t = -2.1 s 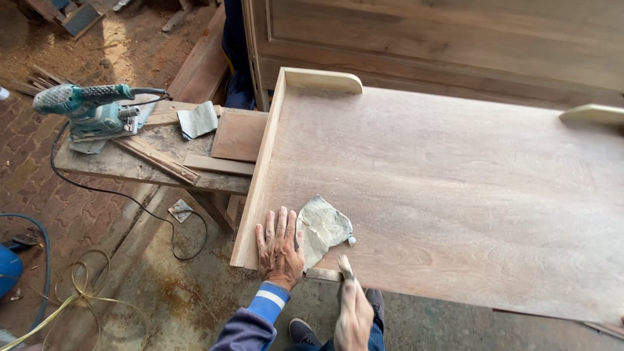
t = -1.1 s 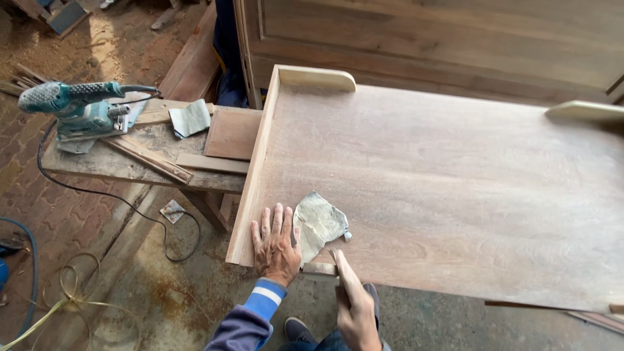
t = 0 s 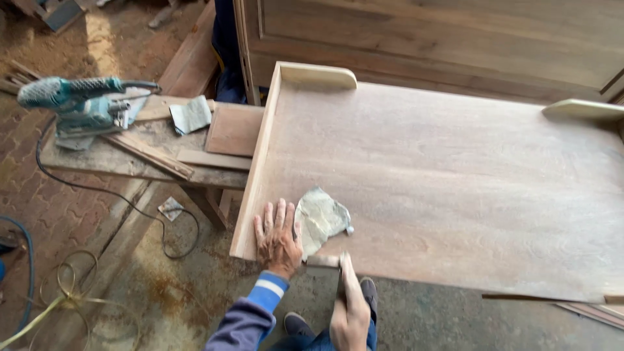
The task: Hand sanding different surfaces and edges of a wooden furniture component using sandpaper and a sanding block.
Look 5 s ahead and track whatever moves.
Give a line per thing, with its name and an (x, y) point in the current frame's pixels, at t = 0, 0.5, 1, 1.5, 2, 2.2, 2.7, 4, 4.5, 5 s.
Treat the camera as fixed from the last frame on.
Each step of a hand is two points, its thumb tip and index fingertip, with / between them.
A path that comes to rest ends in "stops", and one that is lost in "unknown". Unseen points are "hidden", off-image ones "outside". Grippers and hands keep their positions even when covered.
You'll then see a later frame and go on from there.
pale torn sandpaper sheet: (321, 220) (313, 236) (335, 233) (343, 233) (337, 235) (302, 214) (316, 225) (325, 221) stops
folded brown sandpaper pad: (342, 273) (419, 233) (417, 207) (410, 205) (410, 208) (402, 214) (351, 272) (345, 261) stops
left hand: (297, 223)/(290, 202) (309, 257)/(310, 233) (326, 259)/(317, 235) (345, 268)/(334, 240) (335, 268)/(330, 239) (305, 227)/(302, 229) (312, 232)/(314, 235) (319, 229)/(324, 235) (318, 232)/(323, 238) (318, 231)/(322, 231)
right hand: (347, 293)/(346, 256) (423, 247)/(421, 224) (423, 211)/(421, 194) (418, 213)/(414, 197) (417, 213)/(412, 196) (408, 217)/(404, 209) (352, 262)/(350, 267) (346, 261)/(347, 270) stops

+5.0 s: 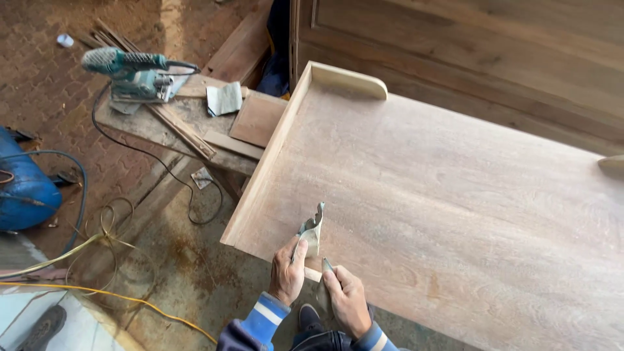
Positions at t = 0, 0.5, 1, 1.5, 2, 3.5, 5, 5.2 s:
pale torn sandpaper sheet: (311, 232) (312, 232) (291, 223) (274, 248) (269, 232) (281, 239) outside outside
folded brown sandpaper pad: (326, 276) (328, 274) (309, 264) (308, 256) (288, 248) (307, 252) outside outside
left hand: (302, 239)/(309, 239) (303, 238)/(310, 242) (286, 245)/(288, 226) (277, 270)/(274, 250) (284, 260)/(263, 250) (282, 254)/(260, 242) outside outside
right hand: (327, 271)/(328, 282) (328, 271)/(329, 282) (331, 270)/(322, 254) (320, 257)/(302, 250) (301, 250)/(299, 255) (324, 257)/(310, 251) outside outside

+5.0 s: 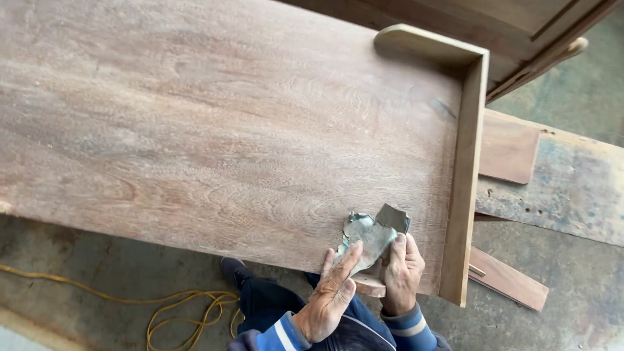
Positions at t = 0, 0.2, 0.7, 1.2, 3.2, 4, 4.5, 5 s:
pale torn sandpaper sheet: (366, 241) (345, 245) (344, 228) (293, 251) (305, 224) (303, 225) (304, 228) (300, 222)
folded brown sandpaper pad: (394, 220) (370, 224) (386, 225) (351, 299) (329, 238) (333, 263) (331, 257) (341, 274)
left hand: (350, 287)/(355, 251) (343, 297)/(343, 257) (345, 274)/(332, 239) (306, 281)/(306, 260) (296, 252)/(276, 237) (294, 253)/(274, 240) (293, 254)/(270, 237) (291, 252)/(281, 246)
right hand: (397, 241)/(384, 242) (384, 233)/(372, 234) (397, 232)/(386, 223) (359, 315)/(347, 300) (339, 224)/(333, 222) (328, 258)/(327, 247) (331, 242)/(325, 239) (350, 260)/(336, 255)

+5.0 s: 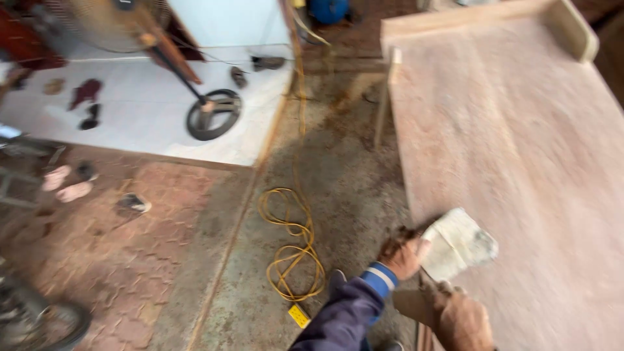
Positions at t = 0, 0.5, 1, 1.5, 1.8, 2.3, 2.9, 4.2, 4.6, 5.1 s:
pale torn sandpaper sheet: (456, 245) (449, 249) (449, 244) (447, 239) (446, 236) (449, 237) (483, 283) (475, 274) stops
folded brown sandpaper pad: (414, 304) (421, 301) (422, 300) (473, 348) (443, 284) (433, 291) (444, 292) (444, 330) (402, 315) outside
left hand: (428, 243)/(423, 238) (424, 246)/(421, 229) (422, 242)/(416, 229) (422, 237)/(417, 218) (421, 235)/(419, 214) (427, 236)/(427, 212) (457, 260)/(480, 244) stops
right hand: (434, 309)/(430, 294) (437, 319)/(433, 294) (435, 318)/(427, 294) outside/(472, 338) (438, 317)/(441, 284) (430, 319)/(434, 284) (434, 316)/(456, 294) (432, 336)/(448, 334) (392, 330)/(401, 326) outside/(441, 334)

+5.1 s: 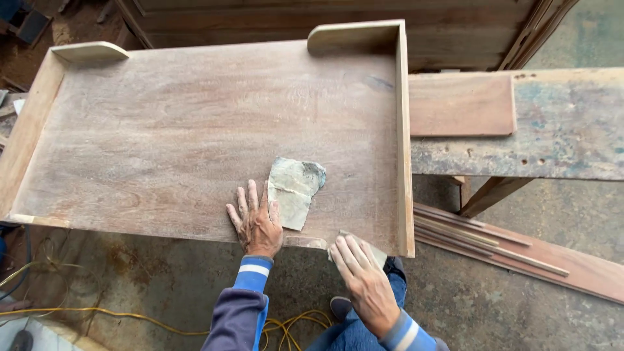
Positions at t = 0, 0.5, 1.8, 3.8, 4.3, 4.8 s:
pale torn sandpaper sheet: (293, 191) (298, 189) (260, 190) hidden hidden (264, 205)
folded brown sandpaper pad: (363, 253) (362, 234) (329, 51) (353, 24) (344, 30) (345, 30)
left hand: (275, 202)/(265, 182) (278, 201)/(267, 180) (246, 206)/(231, 191) unknown
right hand: (351, 271)/(333, 241) (340, 247)/(331, 219) (319, 80)/(317, 68) (365, 31)/(342, 22) (363, 34)/(340, 26) (363, 36)/(339, 26)

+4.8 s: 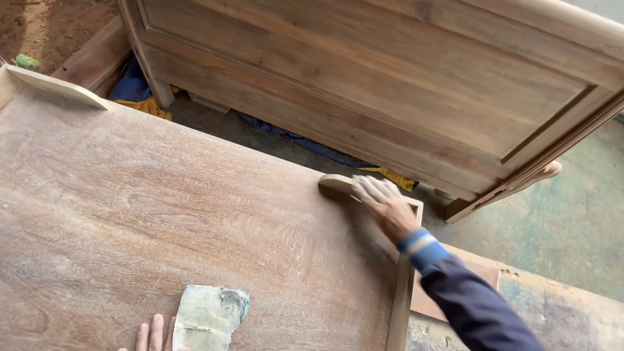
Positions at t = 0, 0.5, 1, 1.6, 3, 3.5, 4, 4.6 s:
pale torn sandpaper sheet: (210, 318) (214, 316) (219, 315) (228, 316) stops
folded brown sandpaper pad: (361, 187) (385, 193) (387, 193) (357, 189) (371, 184) (365, 183) (364, 180) (315, 176)
left hand: (185, 341)/(174, 320) (188, 343)/(173, 317) (195, 343)/(180, 316) (202, 343)/(189, 317) (203, 342)/(193, 314) (199, 345)/(190, 316) stops
right hand: (376, 200)/(356, 182) (384, 201)/(394, 194) (390, 193)/(395, 192) (366, 191)/(370, 195) (374, 186)/(388, 196) (371, 181)/(377, 190) (358, 188)/(371, 182) (333, 179)/(334, 181)

